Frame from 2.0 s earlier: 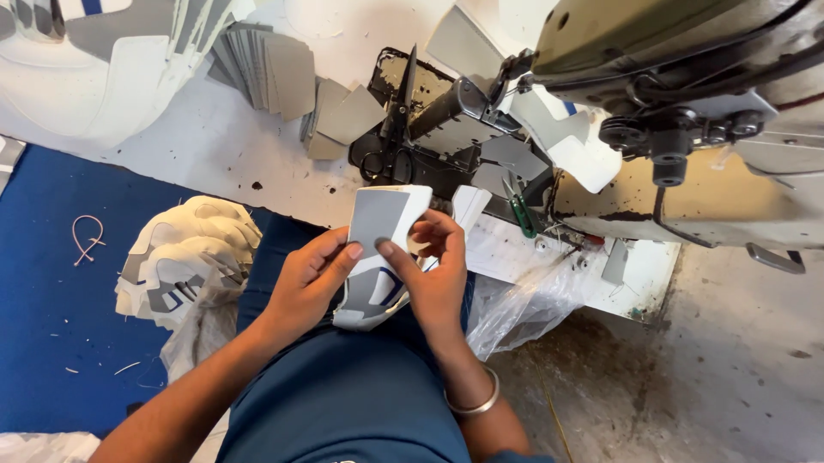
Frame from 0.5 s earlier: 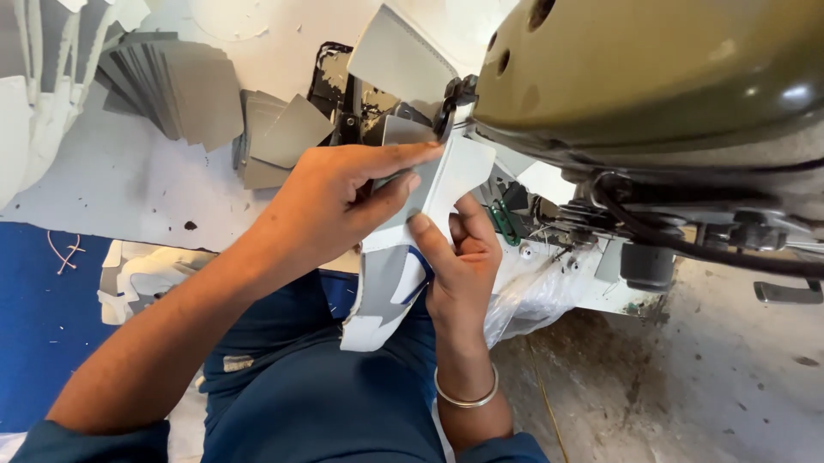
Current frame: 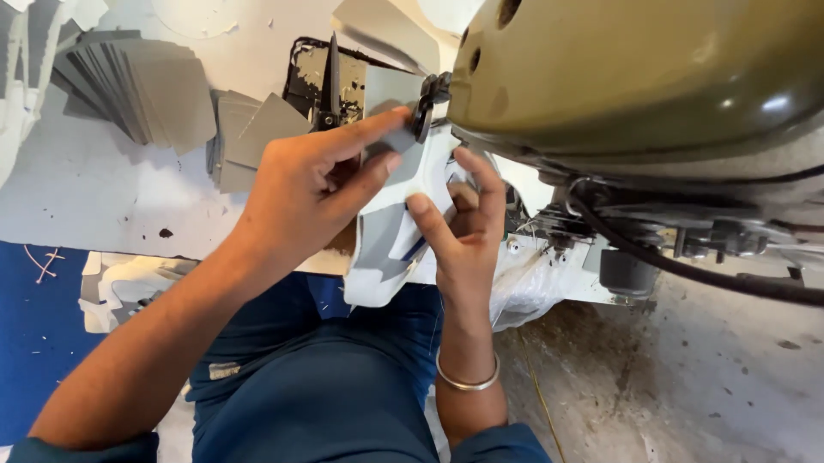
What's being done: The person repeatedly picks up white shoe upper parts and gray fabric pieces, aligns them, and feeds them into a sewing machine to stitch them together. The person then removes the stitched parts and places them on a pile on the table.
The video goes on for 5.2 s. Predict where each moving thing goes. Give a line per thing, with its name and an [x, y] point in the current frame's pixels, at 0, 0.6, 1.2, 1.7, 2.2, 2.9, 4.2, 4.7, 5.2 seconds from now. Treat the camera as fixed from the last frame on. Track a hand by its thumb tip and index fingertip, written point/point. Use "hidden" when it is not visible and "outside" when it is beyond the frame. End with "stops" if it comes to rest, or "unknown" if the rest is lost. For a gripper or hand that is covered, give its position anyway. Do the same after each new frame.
black scissors: [331, 103] [331, 103] [338, 126] [344, 146] [340, 155] [341, 131] [322, 168] stops
white shoe upper: [386, 32] [386, 32] [386, 32] outside outside outside stops
white shoe upper: [399, 212] [433, 181] [422, 106] [409, 44] stops
white shoe upper: hidden hidden hidden hidden hidden hidden outside [336, 273] [338, 299]
gray fabric piece: hidden hidden hidden hidden hidden hidden [405, 255] [494, 245] [338, 248]
left hand: [388, 166]/[401, 109] [420, 121]/[452, 71] [403, 109]/[389, 36] [335, 28]/[326, 41] outside [295, 53]/outside outside [260, 259]/[262, 229] [300, 284]/[321, 253]
right hand: [418, 197]/[461, 157] [461, 154]/[471, 129] [492, 117]/[517, 86] [327, 184]/[358, 168] [318, 203]/[338, 192] [326, 182]/[347, 190] [407, 267]/[405, 253] [494, 264]/[496, 257] [354, 277]/[355, 252]

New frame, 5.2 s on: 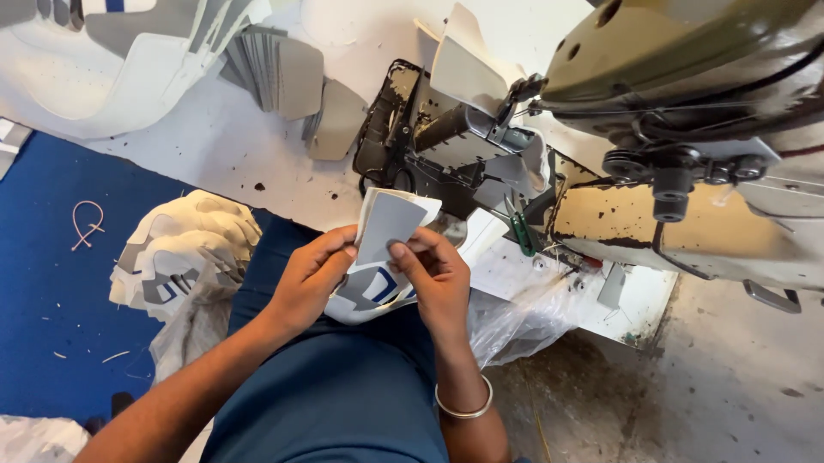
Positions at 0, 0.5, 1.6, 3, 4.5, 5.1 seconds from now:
black scissors: [399, 148] [399, 148] [399, 148] [399, 148] [405, 146] [416, 135]
white shoe upper: [476, 77] [476, 77] [476, 77] [476, 77] [422, 45] outside
white shoe upper: [380, 270] [382, 270] [445, 253] [471, 188] [478, 82] [478, 82]
gray fabric piece: [388, 226] [378, 226] [444, 201] [479, 123] hidden hidden
left hand: [351, 251]/[370, 231] [358, 255]/[369, 234] [454, 216]/[472, 188] [484, 135]/[518, 102] [443, 15]/outside [423, 19]/[421, 2]
right hand: [398, 251]/[400, 232] [383, 248]/[406, 227] [447, 245]/[461, 223] [492, 175]/[512, 152] [387, 188]/[414, 186] [396, 159]/[393, 164]

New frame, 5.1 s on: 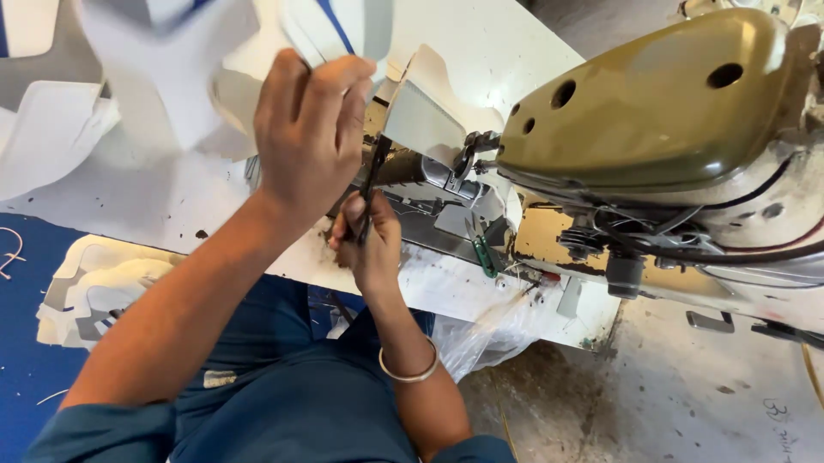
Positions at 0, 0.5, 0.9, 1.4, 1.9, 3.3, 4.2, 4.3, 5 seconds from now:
white shoe upper: [303, 39] [68, 111] stops
white shoe upper: hidden hidden hidden hidden outside [352, 330] [395, 349] [403, 341] [425, 263]
gray fabric piece: hidden hidden [255, 115] [340, 263] [377, 295] [347, 271] [376, 300] [394, 283] [423, 199]
left hand: [369, 85]/[364, 75] [338, 65]/[334, 10] [255, 114]/[247, 88] [256, 189]/[228, 163] outside [322, 309]/[338, 284] [381, 323]/[396, 292] [395, 308]/[418, 282] [430, 217]/[448, 194]
right hand: [353, 204]/[351, 207] [348, 206]/[365, 220] [347, 238]/[364, 230] [336, 274]/[342, 259] [373, 306]/[374, 301] [356, 297]/[363, 279] [378, 334]/[401, 335] [393, 320]/[415, 323] [423, 248]/[437, 222]

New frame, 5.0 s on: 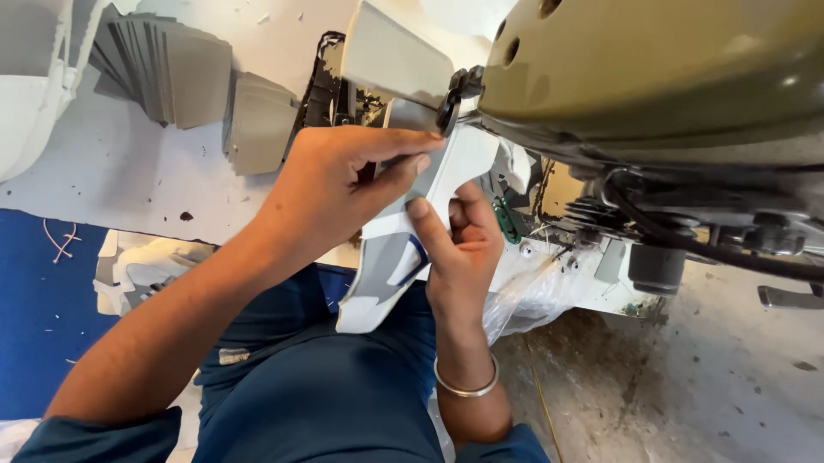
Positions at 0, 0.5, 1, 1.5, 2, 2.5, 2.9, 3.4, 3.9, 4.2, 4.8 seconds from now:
black scissors: [342, 103] [342, 103] [342, 103] [342, 103] [342, 103] [380, 184] [376, 150] [371, 140] [358, 141] [352, 150] [352, 150]
white shoe upper: [406, 58] [406, 58] [406, 58] [406, 58] [406, 58] outside outside outside outside stops
white shoe upper: [406, 225] [424, 198] [446, 173] [454, 103] [448, 44] stops
gray fabric piece: [409, 144] [421, 102] [424, 93] [401, 70] hidden hidden hidden hidden hidden hidden hidden
gray fabric piece: hidden hidden hidden hidden hidden hidden hidden hidden hidden [275, 92] [397, 271]
left hand: [414, 167]/[436, 134] [421, 148]/[439, 93] [435, 116]/[466, 54] [439, 108]/[428, 43] [336, 28]/outside outside outside outside [290, 105]/[290, 65] [287, 131]/[292, 109] outside
right hand: [417, 205]/[435, 173] [438, 193]/[475, 158] [471, 154]/[483, 129] [516, 122]/[540, 89] [348, 187]/[374, 177] [367, 222]/[374, 224] [329, 203]/[361, 189] [358, 171]/[355, 171] [345, 182]/[372, 175] [346, 209]/[372, 188] [393, 283]/[397, 280]

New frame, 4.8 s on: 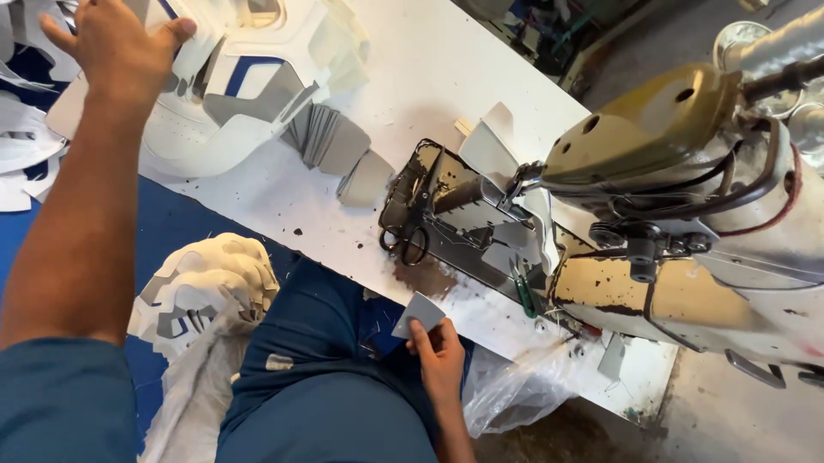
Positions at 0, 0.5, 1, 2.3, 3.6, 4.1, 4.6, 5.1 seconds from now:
white shoe upper: [174, 32] [180, 44] [360, 251] [393, 307] [447, 297] [461, 258] [466, 246] [482, 237]
gray fabric piece: [420, 316] [422, 315] [492, 318] [394, 271] [450, 258] [475, 208] [480, 192] [492, 185]
left hand: [188, 29]/outside [184, 24]/[137, 10] [307, 237]/[308, 214] [374, 296]/[385, 284] [448, 279]/[470, 252] [475, 226]/[495, 207] [474, 218]/[490, 185] [496, 199]/[524, 174]
right hand: [415, 324]/[418, 325] [419, 324]/[421, 322] [491, 332]/[491, 326] [398, 295]/[426, 278] [446, 299]/[468, 284] [474, 251]/[490, 236] [477, 252]/[504, 232] [496, 233]/[516, 216]

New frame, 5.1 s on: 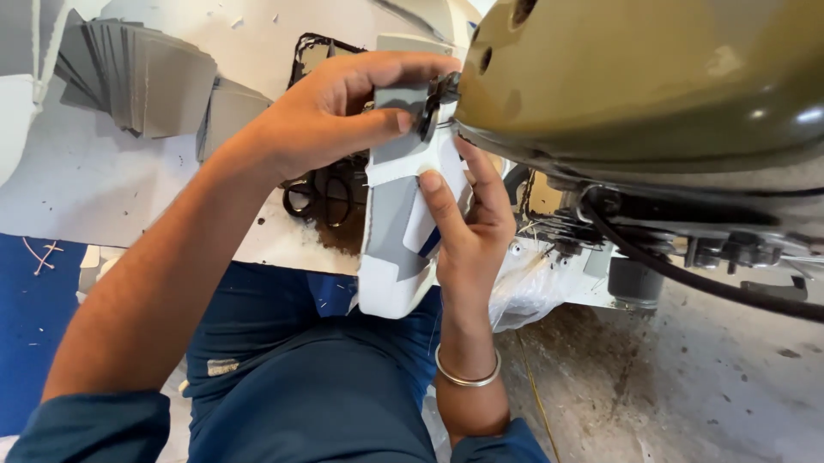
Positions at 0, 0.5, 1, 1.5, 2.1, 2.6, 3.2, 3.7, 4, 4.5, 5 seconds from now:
black scissors: [322, 186] [322, 186] [322, 186] [312, 140] [312, 126] [301, 136] [295, 162] stops
white shoe upper: [425, 19] [425, 19] [425, 19] outside outside outside outside stops
white shoe upper: [406, 193] [431, 144] [423, 91] [394, 39] stops
white shoe upper: hidden hidden hidden hidden hidden hidden hidden hidden outside outside [342, 275]
gray fabric piece: [403, 103] [376, 85] [370, 58] hidden hidden hidden hidden hidden hidden hidden hidden
gray fabric piece: hidden hidden hidden hidden hidden hidden [235, 98] [329, 246] [362, 266] [422, 240] [421, 245]
left hand: [410, 129]/[450, 71] [405, 141]/[404, 75] [407, 96]/[380, 25] outside outside outside [247, 113]/[227, 72] [176, 137]/[169, 128] outside outside [281, 269]/[282, 232]
right hand: [427, 179]/[456, 140] [465, 144]/[484, 115] [499, 118]/[520, 84] [283, 202]/[330, 182] [294, 164]/[314, 167] [298, 173]/[314, 185] [322, 220]/[337, 210] [318, 263]/[322, 248] [353, 279]/[355, 268] [424, 254]/[417, 255] [421, 267]/[426, 257]

